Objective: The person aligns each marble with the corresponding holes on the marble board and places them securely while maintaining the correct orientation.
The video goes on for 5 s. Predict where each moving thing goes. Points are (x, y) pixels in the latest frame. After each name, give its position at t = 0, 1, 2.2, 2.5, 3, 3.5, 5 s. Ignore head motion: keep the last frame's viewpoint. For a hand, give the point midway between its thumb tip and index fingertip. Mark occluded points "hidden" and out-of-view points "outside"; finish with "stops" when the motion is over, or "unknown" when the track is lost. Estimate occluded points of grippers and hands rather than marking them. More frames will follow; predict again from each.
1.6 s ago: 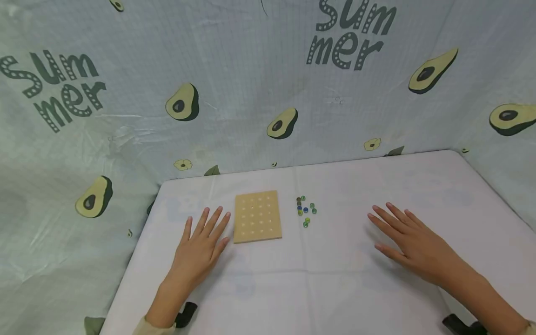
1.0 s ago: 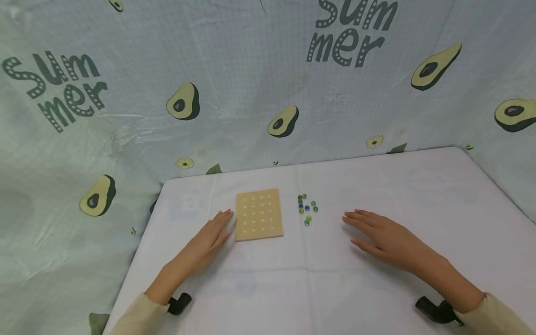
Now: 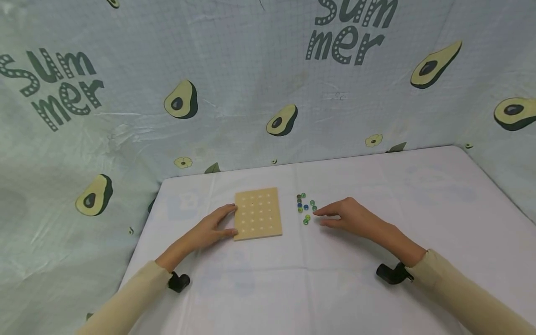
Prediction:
yellow-green glass marble: (307, 218) (307, 218) (308, 218) (310, 218) (312, 209) (298, 203) (256, 191)
right hand: (315, 221) (306, 219) (305, 220) (307, 220) (308, 211) (296, 205) (253, 193)

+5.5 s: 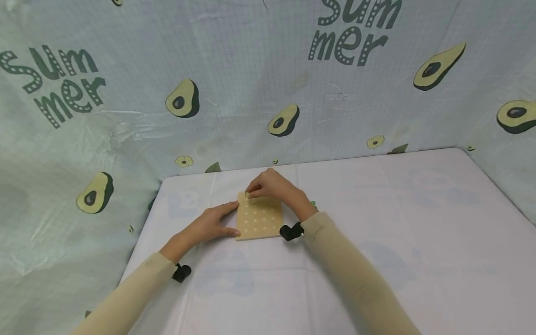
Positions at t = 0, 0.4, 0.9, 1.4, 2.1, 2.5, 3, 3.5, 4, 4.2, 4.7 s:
right hand: (244, 196) (243, 196) (241, 196) (241, 196) (248, 195) (281, 194) (305, 215) (305, 225) stops

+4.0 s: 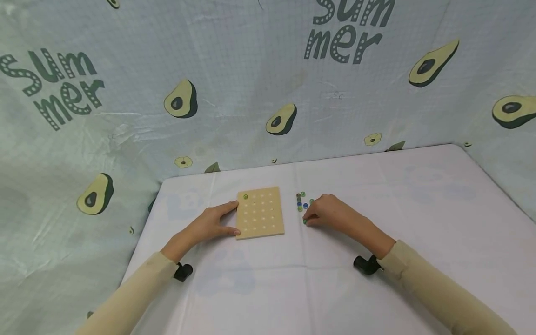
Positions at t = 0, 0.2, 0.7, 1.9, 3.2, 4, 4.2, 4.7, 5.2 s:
green glass marble: (305, 221) (305, 221) (304, 219) (271, 198) (255, 193) stops
right hand: (303, 224) (302, 223) (301, 221) (268, 200) (252, 194) stops

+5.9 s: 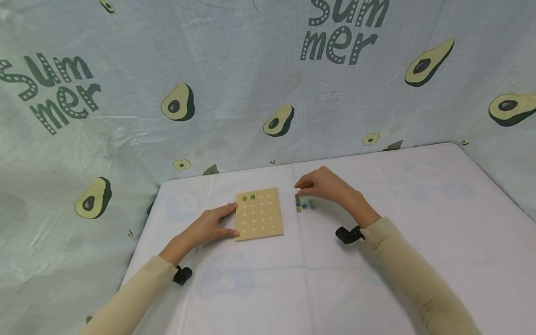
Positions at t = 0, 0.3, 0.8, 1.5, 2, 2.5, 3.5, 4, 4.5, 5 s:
green glass marble: (311, 202) (311, 202) (310, 201) (308, 199) (301, 196) (285, 194) (267, 194) (263, 192) stops
right hand: (294, 192) (306, 200) (307, 204) (305, 201) (298, 199) (282, 196) (264, 195) (260, 194) stops

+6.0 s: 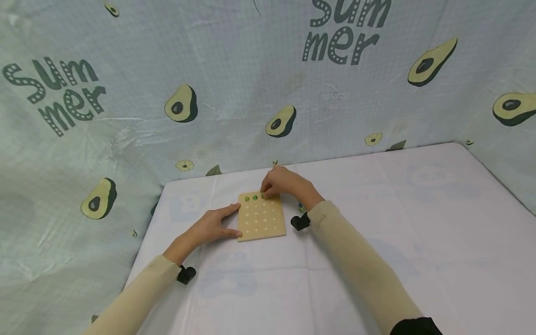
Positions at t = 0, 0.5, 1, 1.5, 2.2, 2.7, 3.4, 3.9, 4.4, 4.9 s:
dark green glass marble: (315, 208) (315, 208) (315, 208) (316, 209) (315, 208) (315, 208) (310, 199) (306, 198) (296, 196) (287, 195)
right hand: (259, 196) (281, 194) (314, 209) (314, 211) (313, 210) (312, 209) (307, 202) (303, 200) (292, 198) (284, 197)

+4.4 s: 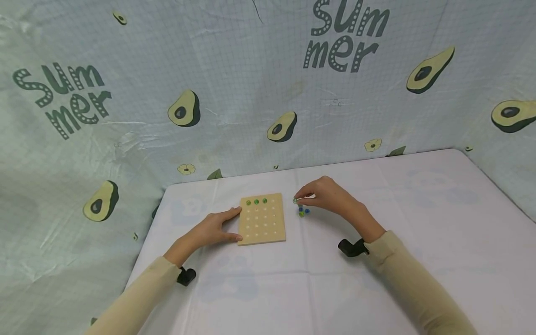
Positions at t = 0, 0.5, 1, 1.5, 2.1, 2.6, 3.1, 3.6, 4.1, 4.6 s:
dark green glass marble: (296, 200) (288, 199) (281, 199) (275, 197) (272, 195) (273, 197) stops
right hand: (293, 202) (285, 201) (278, 200) (272, 198) (269, 195) (270, 196) (269, 198) (269, 198) (291, 199) (304, 212)

